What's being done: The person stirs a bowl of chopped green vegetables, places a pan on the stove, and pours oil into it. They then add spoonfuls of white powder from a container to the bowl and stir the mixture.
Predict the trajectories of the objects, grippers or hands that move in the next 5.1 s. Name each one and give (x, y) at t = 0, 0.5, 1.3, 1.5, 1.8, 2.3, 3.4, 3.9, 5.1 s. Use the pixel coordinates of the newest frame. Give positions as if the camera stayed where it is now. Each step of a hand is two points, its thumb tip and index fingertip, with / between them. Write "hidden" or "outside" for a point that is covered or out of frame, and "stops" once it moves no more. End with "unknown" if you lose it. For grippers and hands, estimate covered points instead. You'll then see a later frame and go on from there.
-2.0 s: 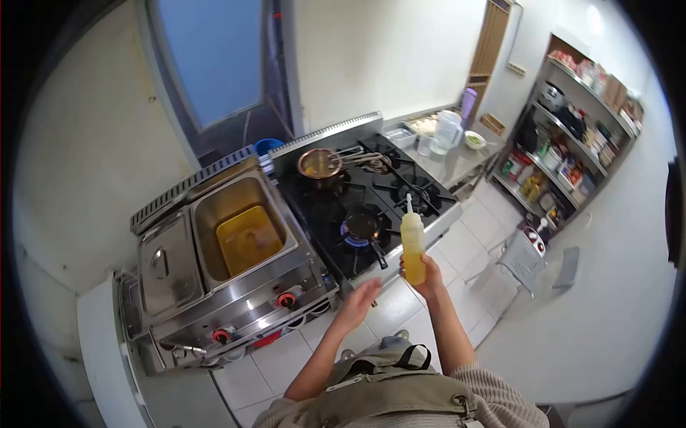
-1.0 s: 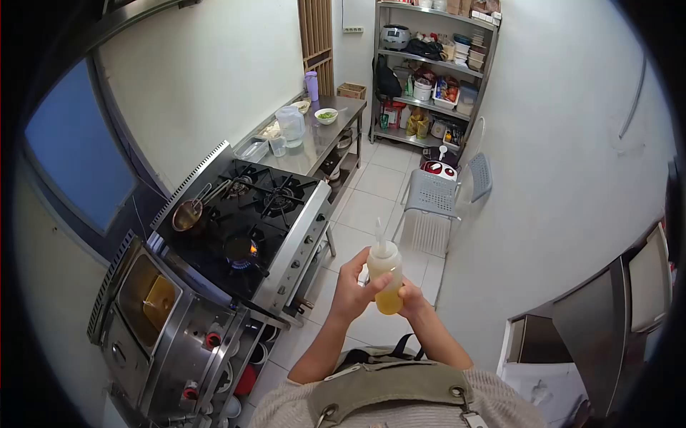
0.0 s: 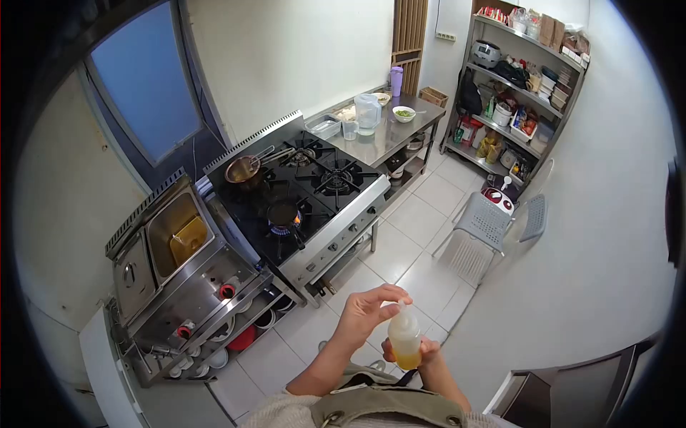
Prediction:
squeeze bottle of yellow oil: (405, 339) (399, 344) (422, 361) (426, 355) (418, 362) (457, 368) hidden hidden hidden
left hand: (397, 305)/(404, 299) (383, 314)/(390, 310) (429, 342)/(436, 334) (385, 338)/(422, 284) (324, 342)/(412, 252) (396, 354)/(468, 269) (348, 331)/(345, 326) (364, 325)/(362, 316) (341, 357)/(335, 358)
right hand: (426, 343)/(386, 337) (423, 347)/(382, 343) (437, 358)/(404, 357) (449, 362)/(411, 358) (436, 374)/(414, 356) (466, 382)/(456, 356) unknown

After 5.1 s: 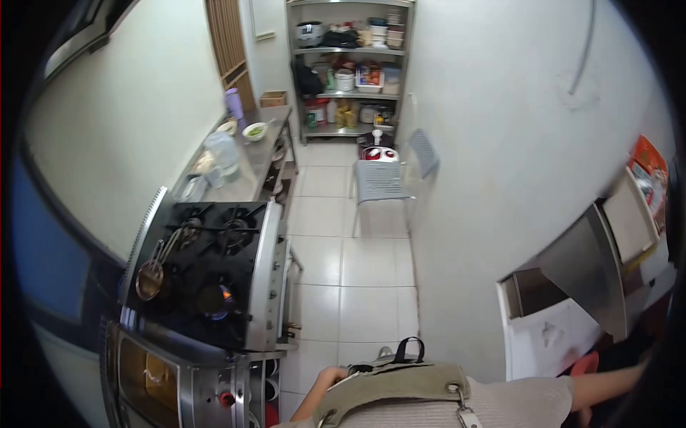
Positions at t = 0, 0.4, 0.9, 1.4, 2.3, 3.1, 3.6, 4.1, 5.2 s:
clear seasoning container with dark lid: hidden (476, 257) (291, 177) (296, 142) (264, 116) (248, 108) (247, 111) (245, 109) (246, 117)
left hand: (353, 377)/(350, 381) (332, 341)/(354, 330) (282, 193)/(290, 197) (292, 156)/(294, 155) (257, 122)/(259, 124) (244, 112)/(247, 112) (242, 114)/(245, 115) (245, 110)/(246, 112) (249, 119)/(250, 120)

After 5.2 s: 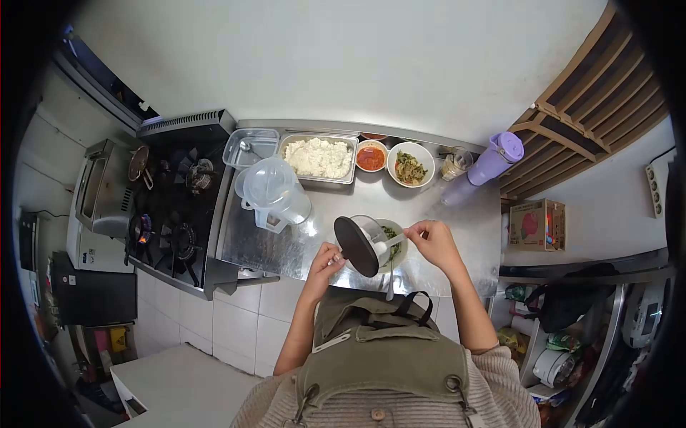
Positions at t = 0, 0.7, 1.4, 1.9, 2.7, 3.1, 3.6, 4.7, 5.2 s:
clear seasoning container with dark lid: (362, 244) (308, 241) (318, 247) (320, 249) (331, 249) (335, 249) (345, 257) (361, 262) (359, 261)
small clear plastic spoon: (394, 238) (394, 235) (404, 246) (398, 233) (402, 238) (394, 237) (374, 241) stops
left hand: (343, 259)/(340, 260) (295, 259)/(292, 263) (304, 263)/(301, 268) (305, 265)/(305, 268) (316, 265)/(313, 266) (319, 266)/(317, 266) (317, 271)/(329, 262) (334, 271)/(334, 269) (334, 271)/(332, 270)
right hand: (406, 230)/(410, 233) (409, 226)/(413, 229) (418, 236)/(422, 239) (414, 224)/(417, 226) (411, 234)/(414, 235) (402, 240)/(404, 237) (399, 237)/(401, 235) (382, 230)/(387, 233) (384, 236)/(386, 236)

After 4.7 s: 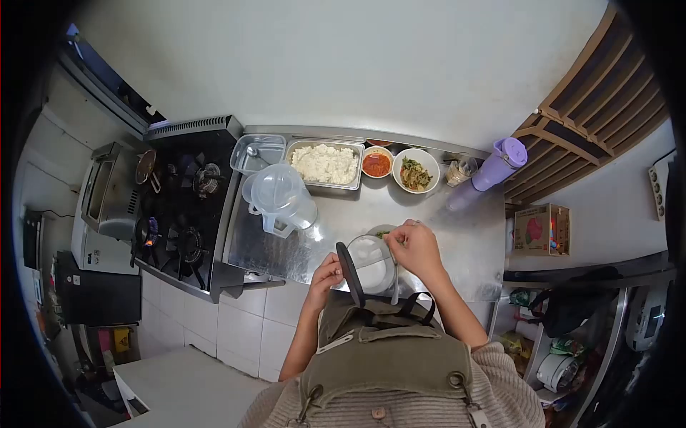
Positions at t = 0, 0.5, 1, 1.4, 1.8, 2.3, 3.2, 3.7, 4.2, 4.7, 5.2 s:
clear seasoning container with dark lid: (367, 266) (365, 266) (363, 261) (368, 260) (340, 263) (331, 267) (334, 269) (351, 273) (362, 279) (361, 276) (355, 270)
small clear plastic spoon: (377, 243) (378, 247) (378, 247) (382, 247) (395, 234) (404, 250) (395, 246) (369, 259) (363, 265) (364, 261) (374, 250)
left hand: (340, 275)/(340, 274) (339, 275)/(338, 275) (339, 271)/(337, 271) (344, 270)/(343, 271) (320, 275)/(321, 274) (311, 278)/(312, 278) (314, 281)/(314, 280) (326, 282)/(328, 283) (336, 288)/(336, 288) (335, 284)/(337, 284) (331, 279)/(331, 278)
right hand: (387, 235)/(393, 238) (390, 242)/(391, 241) (397, 241)/(397, 238) (398, 241)/(398, 238) (412, 230)/(413, 229) (416, 246)/(419, 247) (403, 250)/(406, 250) (392, 260)/(394, 255) (373, 263)/(378, 262) (376, 257)/(379, 254) (389, 244)/(392, 242)

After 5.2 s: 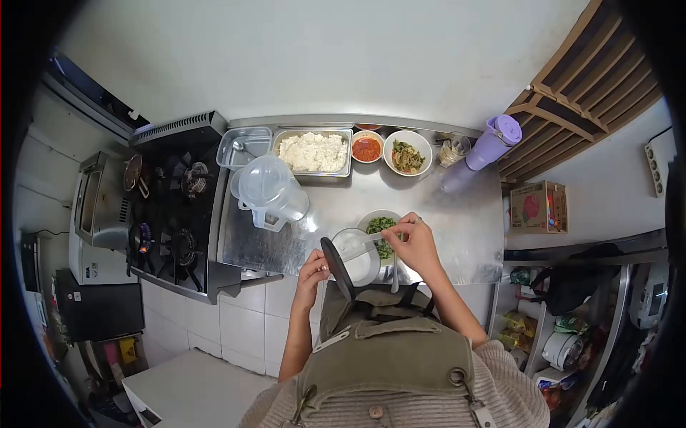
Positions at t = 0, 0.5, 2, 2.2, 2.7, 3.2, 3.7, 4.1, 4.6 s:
clear seasoning container with dark lid: (352, 260) (323, 254) (348, 243) (355, 245) (243, 292) (161, 370) (131, 382) (102, 380) (80, 389)
small clear plastic spoon: (370, 238) (408, 240) (378, 240) (366, 247) hidden hidden hidden hidden hidden
left hand: (328, 272)/(327, 270) (303, 269)/(304, 268) (322, 259)/(331, 253) (327, 260)/(335, 258) (236, 308)/(238, 302) (174, 386)/(176, 387) (141, 393)/(141, 389) (103, 380)/(103, 378) (82, 384)/(80, 386)
right hand: (385, 231)/(388, 229) (423, 231)/(427, 233) (401, 234)/(403, 231) (381, 242)/(385, 239) (261, 258)/(252, 240) (156, 355)/(149, 352) (128, 369)/(122, 367) (108, 375)/(94, 368) unknown

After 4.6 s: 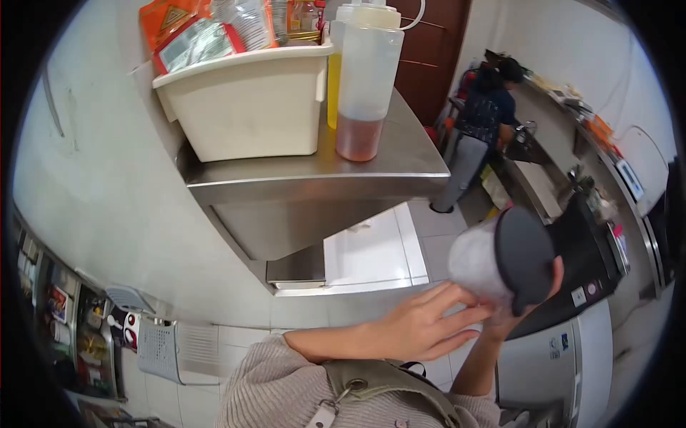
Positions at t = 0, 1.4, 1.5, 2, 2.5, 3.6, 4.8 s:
left hand: (469, 330)/(484, 309) (406, 388)/(395, 403) (401, 400)/(388, 416) outside outside outside unknown
right hand: (480, 293)/(559, 257) (400, 103)/(390, 93) (401, 120)/(390, 109) (363, 252)/(340, 239) (205, 391)/(220, 395) unknown

